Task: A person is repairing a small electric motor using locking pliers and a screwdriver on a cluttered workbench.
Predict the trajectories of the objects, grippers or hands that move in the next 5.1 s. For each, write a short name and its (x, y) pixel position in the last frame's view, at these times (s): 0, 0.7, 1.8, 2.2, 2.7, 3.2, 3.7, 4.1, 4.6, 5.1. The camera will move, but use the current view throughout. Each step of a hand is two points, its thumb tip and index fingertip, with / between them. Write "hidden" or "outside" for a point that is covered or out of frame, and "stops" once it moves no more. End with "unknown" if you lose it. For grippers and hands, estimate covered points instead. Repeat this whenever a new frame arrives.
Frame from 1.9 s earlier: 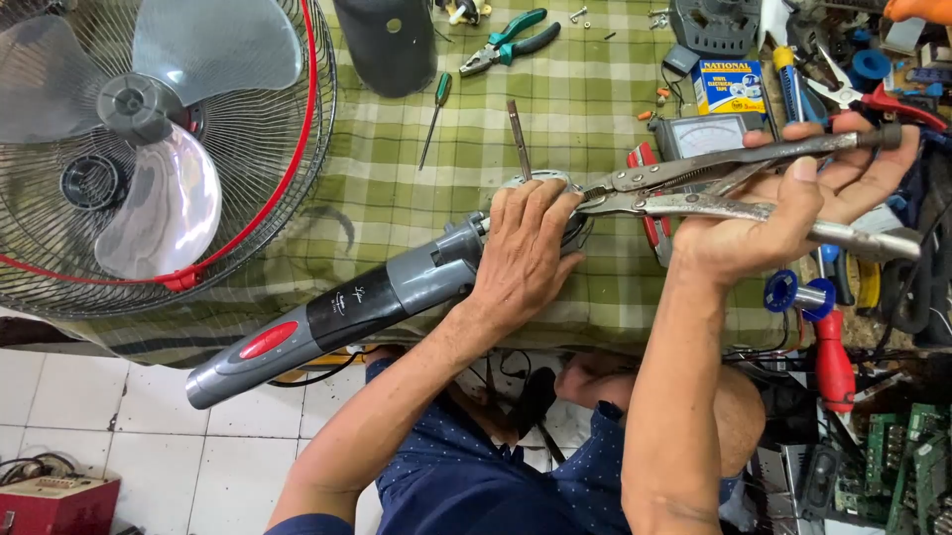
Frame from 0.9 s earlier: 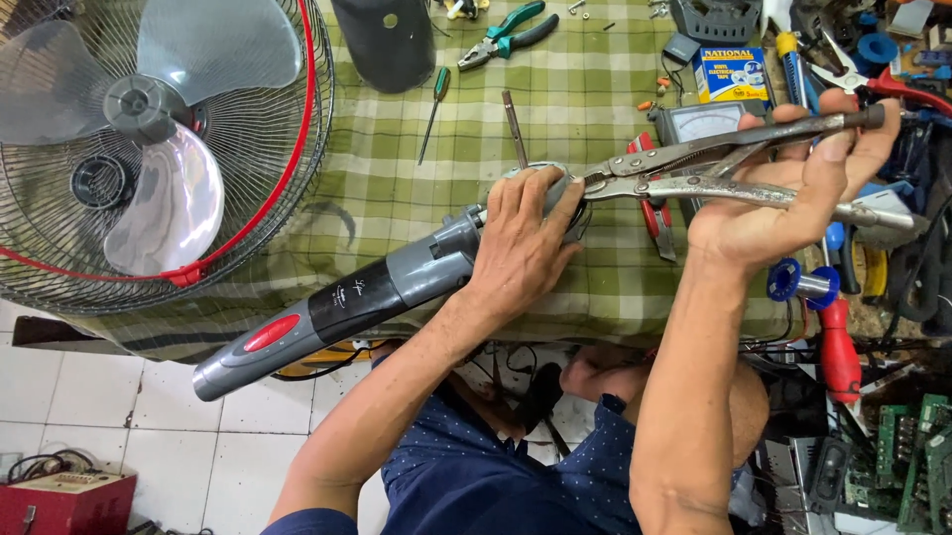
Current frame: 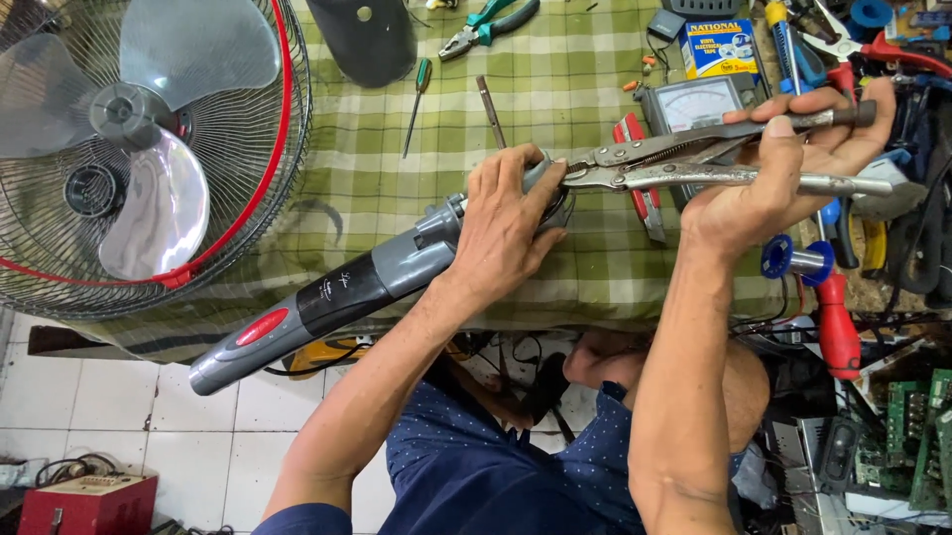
steel locking pliers: (696, 156) (695, 155) (656, 310) (627, 328) (606, 343) (611, 363) (612, 366) (626, 370) (629, 365) (634, 366)
fan motor on grey stand: (512, 193) (512, 192) (524, 227) (527, 232) (527, 242) stops
left hand: (562, 230)/(559, 163) (561, 233)/(554, 156) (548, 265)/(574, 263) (566, 284)/(575, 278) (563, 295)/(568, 284) (566, 310)/(565, 305) (566, 310)/(570, 305) (573, 311)/(582, 294) (554, 313)/(567, 303) (538, 238)/(545, 233)
right hand: (799, 134)/(877, 104) (806, 119)/(848, 97) (728, 380)/(711, 390) (650, 400)/(600, 370) (622, 439)/(580, 344) (625, 458)/(575, 367) (626, 455)/(578, 425) (642, 450)/(596, 405) (643, 450)/(597, 405) (655, 444)/(609, 406)

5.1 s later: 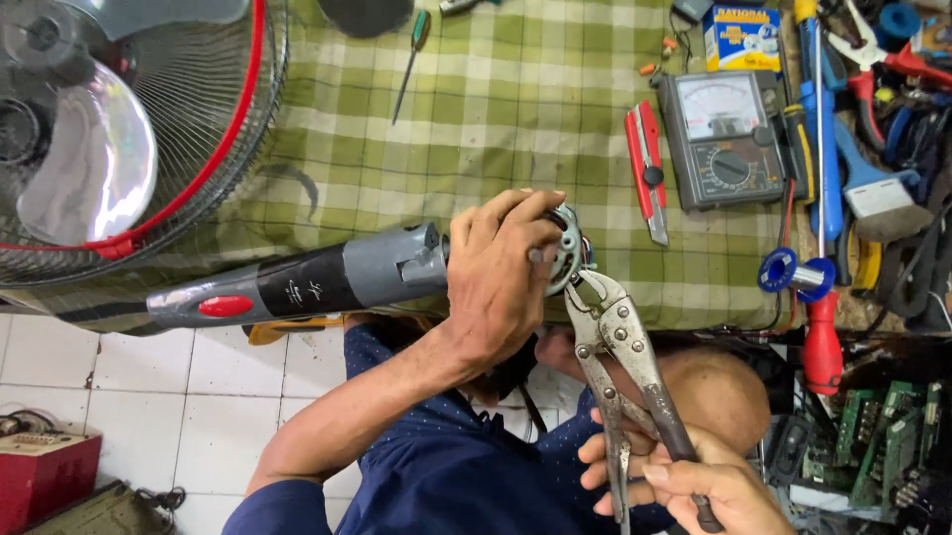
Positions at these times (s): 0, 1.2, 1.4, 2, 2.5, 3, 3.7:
steel locking pliers: (628, 379) (620, 384) (621, 384) (661, 322) (666, 88) (615, 14) (603, 19)
fan motor on grey stand: (528, 247) (530, 244) (529, 244) (512, 185) (509, 177) (520, 170) (517, 163)
long red-handled screwdriver: (821, 294) (821, 294) (821, 294) (821, 294) (821, 294) (813, 308) (636, 444)
left hand: (546, 242)/(553, 236) (546, 246)/(555, 239) (544, 243)/(552, 241) (618, 322)/(690, 260) (664, 134)/(634, 126) (641, 54)/(620, 70) (648, 44)/(604, 75)
right hand: (645, 465)/(596, 417) (628, 463)/(591, 442) (615, 456)/(602, 468) (714, 297)/(667, 394) (796, 272)/(830, 254) (789, 337)/(872, 289) (657, 503)/(646, 473)

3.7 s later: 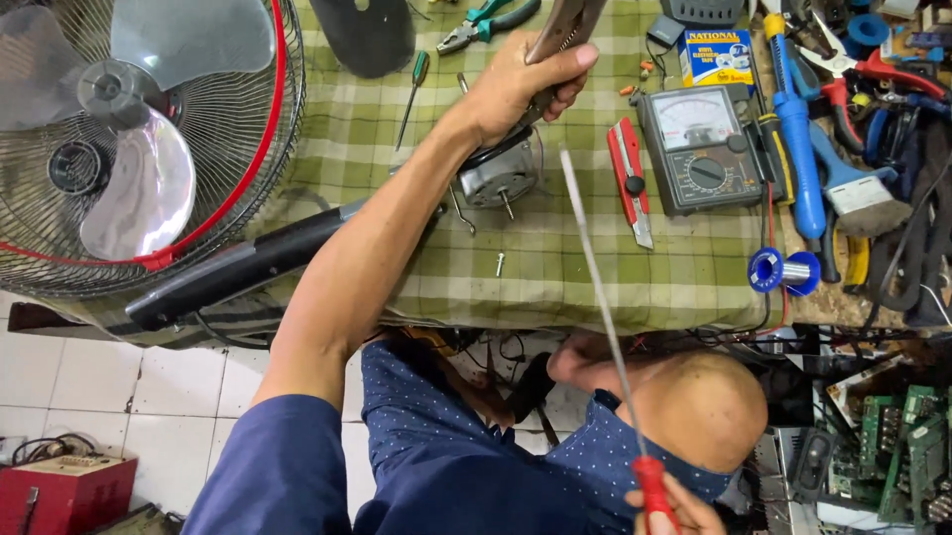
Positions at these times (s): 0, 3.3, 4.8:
steel locking pliers: (556, 45) (557, 0) outside
long red-handled screwdriver: (640, 446) hidden (641, 243)
left hand: (594, 61)/(565, 90) (577, 28)/(565, 71) (581, 20)/(570, 60)

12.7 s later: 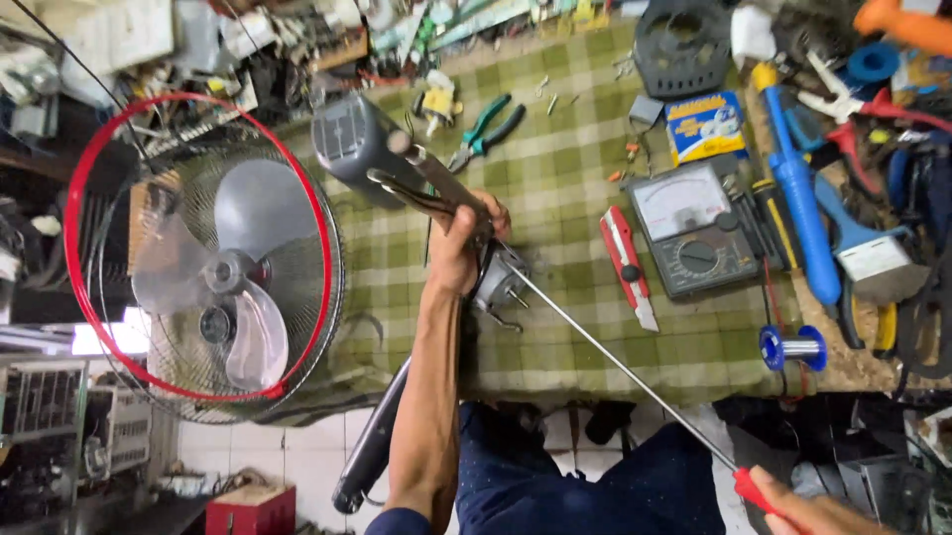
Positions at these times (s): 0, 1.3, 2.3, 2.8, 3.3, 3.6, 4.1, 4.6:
steel locking pliers: (443, 193) (451, 225) (446, 239) (449, 232) (452, 225) (463, 235) (551, 329) (607, 392)
fan motor on grey stand: (498, 279) (483, 319) (477, 322) (481, 303) (475, 318) (473, 322) (489, 290) (507, 301)
long red-handled screwdriver: (669, 412) (786, 298) (717, 293) (729, 293) (825, 266) (786, 284) stops
left hand: (471, 212)/(494, 218) (468, 236)/(488, 229) (457, 240)/(480, 238) (492, 268)/(504, 282) (464, 239)/(485, 239) (475, 257)/(497, 245) (509, 324)/(469, 261) (516, 347)/(517, 264)
right hand: (783, 523)/(756, 467) (816, 351)/(835, 327) (720, 327)/(734, 312) (733, 316)/(746, 300) (839, 315)/(849, 292) (599, 282)/(627, 227) (514, 316)/(540, 310) (624, 457)/(639, 391)

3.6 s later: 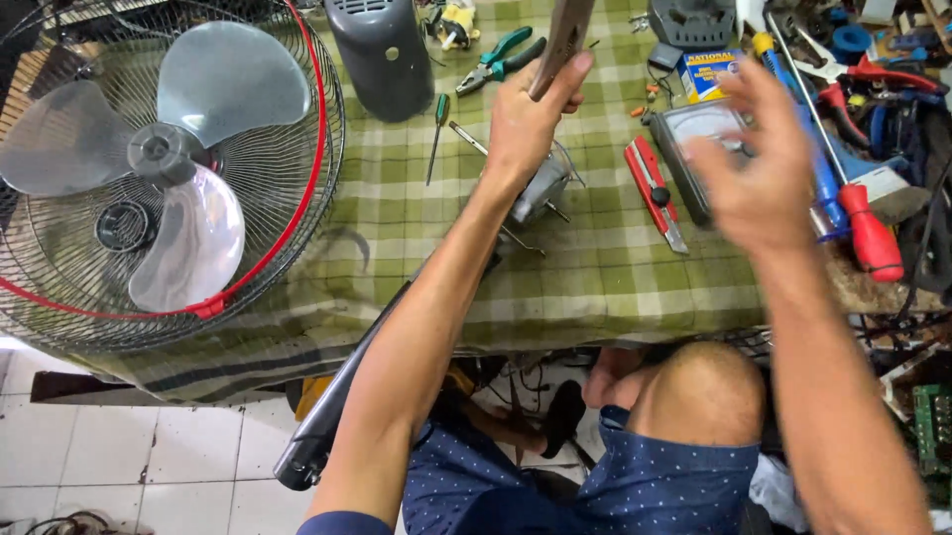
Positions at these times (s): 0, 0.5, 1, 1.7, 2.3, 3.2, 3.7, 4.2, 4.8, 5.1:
steel locking pliers: (556, 56) (692, 130) (700, 262) (645, 342) (597, 360) (629, 323) (631, 335) (631, 343) stops
fan motor on grey stand: (535, 187) (540, 172) (552, 196) (558, 220) (558, 221) (551, 219) (555, 228) (559, 232) stops
left hand: (583, 65)/(578, 94) (564, 209)/(516, 143) (553, 255)/(572, 150) (566, 285)/(579, 180) (554, 280)/(589, 186) (562, 273)/(579, 179) (558, 286)/(595, 202) (555, 283)/(597, 208) (544, 251)/(597, 215) (547, 247)/(597, 216)
right hand: (695, 138)/(744, 62) (635, 127)/(693, 93) (733, 324)/(732, 264) (703, 417)/(663, 361) (602, 419)/(608, 421) (636, 432)/(620, 406) (653, 434)/(629, 403) (648, 414)/(603, 395) (644, 414)/(598, 404) (649, 416)/(618, 428)

